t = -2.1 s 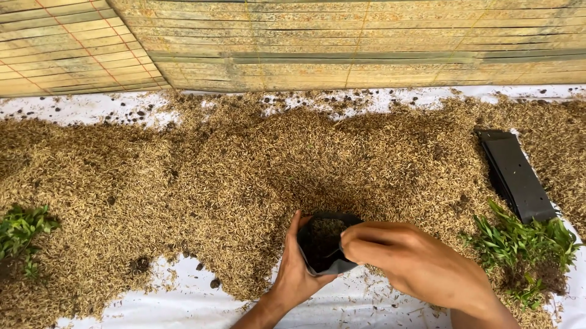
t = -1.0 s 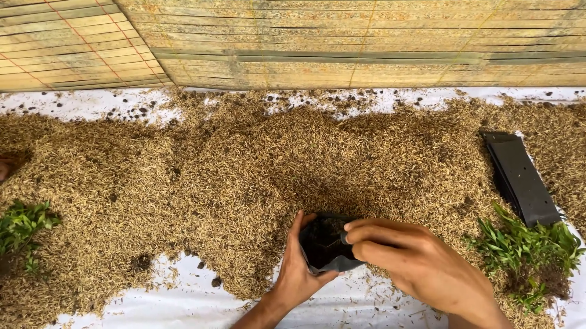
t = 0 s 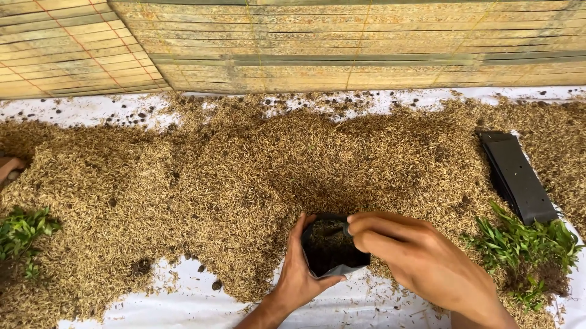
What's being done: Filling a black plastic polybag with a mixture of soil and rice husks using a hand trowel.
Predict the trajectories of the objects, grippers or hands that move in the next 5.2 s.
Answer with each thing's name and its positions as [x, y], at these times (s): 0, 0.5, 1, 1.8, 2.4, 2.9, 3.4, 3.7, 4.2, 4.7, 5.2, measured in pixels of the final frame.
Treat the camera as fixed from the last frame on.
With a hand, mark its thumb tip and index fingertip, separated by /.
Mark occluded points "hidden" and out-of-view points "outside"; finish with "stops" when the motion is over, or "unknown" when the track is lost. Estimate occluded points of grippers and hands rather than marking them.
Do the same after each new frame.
small black hand trowel: [347, 230] [353, 260] [383, 184] [394, 189] [371, 193] [357, 191] [353, 191] [350, 190] [354, 189] [347, 183] [344, 173]
left hand: [351, 276]/[303, 215] [349, 275]/[302, 215] [349, 273]/[303, 215] [353, 277]/[305, 215] [347, 272]/[305, 214] [351, 281]/[304, 215] [342, 265]/[302, 214] [342, 265]/[303, 214] [348, 273]/[306, 215] [348, 282]/[310, 219] [308, 151]/[314, 142]
right hand: [384, 253]/[362, 253] [395, 268]/[366, 268] [403, 185]/[405, 179] [419, 191]/[414, 181] [391, 195]/[389, 190] [369, 194]/[368, 191] [364, 194]/[362, 186] [361, 194]/[359, 187] [360, 194]/[361, 192] [353, 184]/[352, 177] [347, 178]/[351, 170]

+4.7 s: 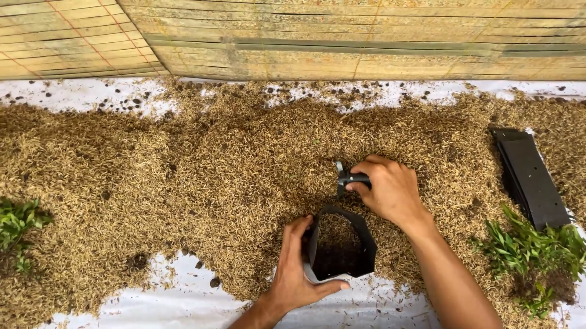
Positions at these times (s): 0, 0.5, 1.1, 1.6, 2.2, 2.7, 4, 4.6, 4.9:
small black hand trowel: [350, 179] [347, 169] [397, 185] [387, 201] [377, 205] [344, 213] [347, 234] [347, 225] [356, 220]
left hand: [349, 284]/[310, 218] [310, 146]/[316, 137] [321, 159]/[324, 163] [329, 166]/[362, 179] [323, 168]/[367, 186] [328, 203]/[321, 216] [329, 193]/[329, 206] [333, 196]/[330, 210] [331, 198]/[329, 211]
right hand: [357, 181]/[356, 173] [350, 174]/[355, 166] [405, 192]/[406, 185] [401, 201]/[411, 193] [404, 195]/[418, 201] [367, 212]/[369, 211] [355, 231]/[342, 235] [357, 224]/[344, 224] [362, 225]/[352, 221]

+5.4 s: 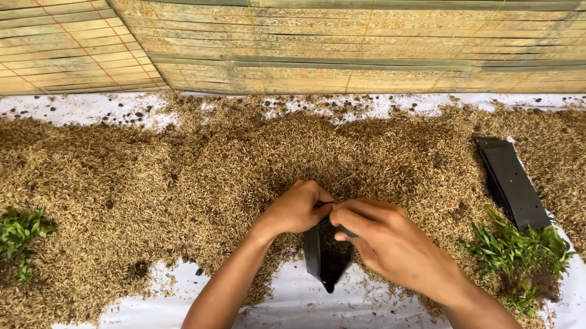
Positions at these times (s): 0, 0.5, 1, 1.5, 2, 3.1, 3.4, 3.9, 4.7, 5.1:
open black plastic polybag: [328, 252] [329, 254] [330, 255] [330, 254] [329, 250] [331, 249] [331, 250] [331, 252] [342, 247] [333, 242]
small black hand trowel: [342, 228] [342, 226] [346, 232] [346, 238] [345, 251] [347, 261] [349, 246] [360, 241] [395, 206] [402, 238]
left hand: [327, 207]/[323, 219] [329, 208]/[330, 218] [333, 210]/[336, 218] [327, 215]/[330, 222] [324, 213]/[329, 214] [311, 222]/[309, 219] [310, 218]/[311, 218] [312, 213]/[313, 219] [342, 289]/[337, 265] [330, 241]/[331, 240]
right hand: [358, 229]/[341, 228] [344, 228]/[342, 228] [350, 239]/[345, 232] [349, 247]/[338, 236] [354, 258]/[346, 253] [359, 275]/[346, 268] [355, 257]/[344, 249] [364, 254]/[358, 241] [422, 215]/[416, 200] [434, 242]/[430, 241]

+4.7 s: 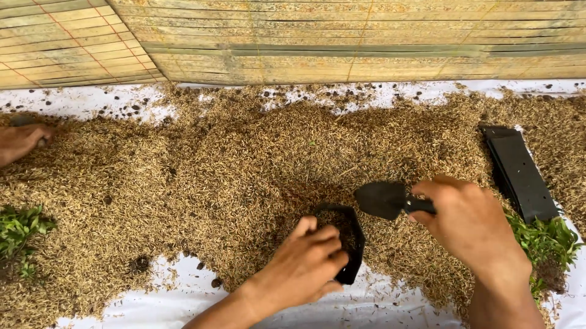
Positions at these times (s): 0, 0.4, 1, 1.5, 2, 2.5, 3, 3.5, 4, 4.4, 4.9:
open black plastic polybag: [342, 242] [333, 238] [339, 253] [332, 241] [318, 216] [321, 215] [339, 252] [329, 259] [326, 235] stops
small black hand trowel: [396, 201] [403, 232] [357, 203] [387, 200] [359, 243] [350, 204] [355, 190] [352, 215] [352, 195] [355, 192] [361, 179]
left hand: [343, 285]/[338, 261] [330, 237]/[331, 236] [341, 270]/[347, 267] [333, 251]/[335, 247] [317, 235]/[322, 228] [335, 265]/[338, 262] [343, 301]/[341, 289] [309, 220]/[313, 219] [319, 196]/[320, 191] stops
right hand: [423, 209]/[416, 195] [435, 236]/[431, 235] [375, 208]/[367, 201] [408, 209]/[405, 210] [383, 243]/[376, 244] [371, 211]/[368, 206] [378, 196]/[372, 189] [366, 219]/[363, 216] [365, 201]/[363, 200] [378, 194]/[378, 190] [372, 182]/[366, 176]

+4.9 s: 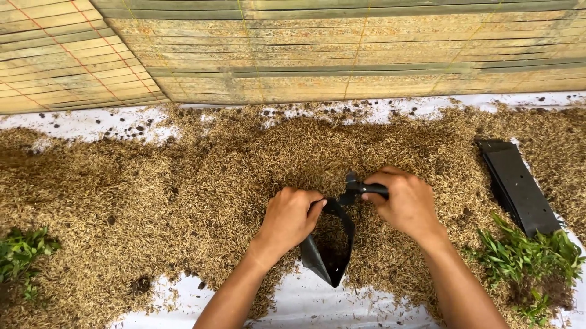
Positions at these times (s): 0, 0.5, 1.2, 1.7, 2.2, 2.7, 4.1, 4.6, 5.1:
open black plastic polybag: [328, 245] [335, 240] [337, 234] [326, 235] [326, 233] [324, 233] [323, 239] stops
small black hand trowel: [361, 189] [391, 191] [356, 215] [357, 207] [333, 187] [338, 194] [348, 236] [350, 224] [354, 227]
left hand: [317, 208]/[323, 205] [338, 294]/[325, 256] [331, 247]/[326, 247] [317, 203]/[324, 192] [311, 196]/[319, 192] [314, 193]/[320, 191] [321, 196]/[325, 214] [325, 200]/[336, 202] [327, 199]/[337, 206]
right hand: [372, 192]/[366, 187] [408, 194]/[408, 185] [397, 204]/[387, 206] [357, 214]/[340, 213] [334, 199]/[322, 194] [341, 205]/[326, 199] [346, 239]/[341, 238] [348, 229]/[345, 229] [352, 231]/[344, 229]

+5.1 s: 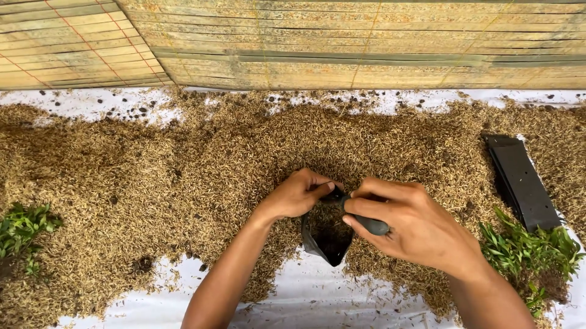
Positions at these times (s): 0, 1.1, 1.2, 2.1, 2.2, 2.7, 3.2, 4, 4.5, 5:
small black hand trowel: [359, 216] [356, 221] [349, 230] [352, 216] [332, 219] [340, 206] [363, 207] [360, 226] [361, 222] [408, 166]
left hand: [331, 189]/[341, 196] [335, 181]/[351, 189] [335, 180]/[352, 187] [331, 162]/[356, 189] [332, 154]/[358, 188] [336, 148]/[361, 179] [322, 191]/[321, 185] [298, 205]/[303, 199] [299, 205]/[305, 199] [301, 191]/[303, 186]
right hand: [357, 219]/[349, 218] [353, 228]/[347, 221] [351, 236]/[343, 232] [343, 213]/[351, 216] [333, 208]/[340, 209] [327, 199]/[343, 204] [349, 204]/[361, 212] [369, 237]/[345, 234] [374, 232]/[350, 234] [422, 167]/[428, 156]

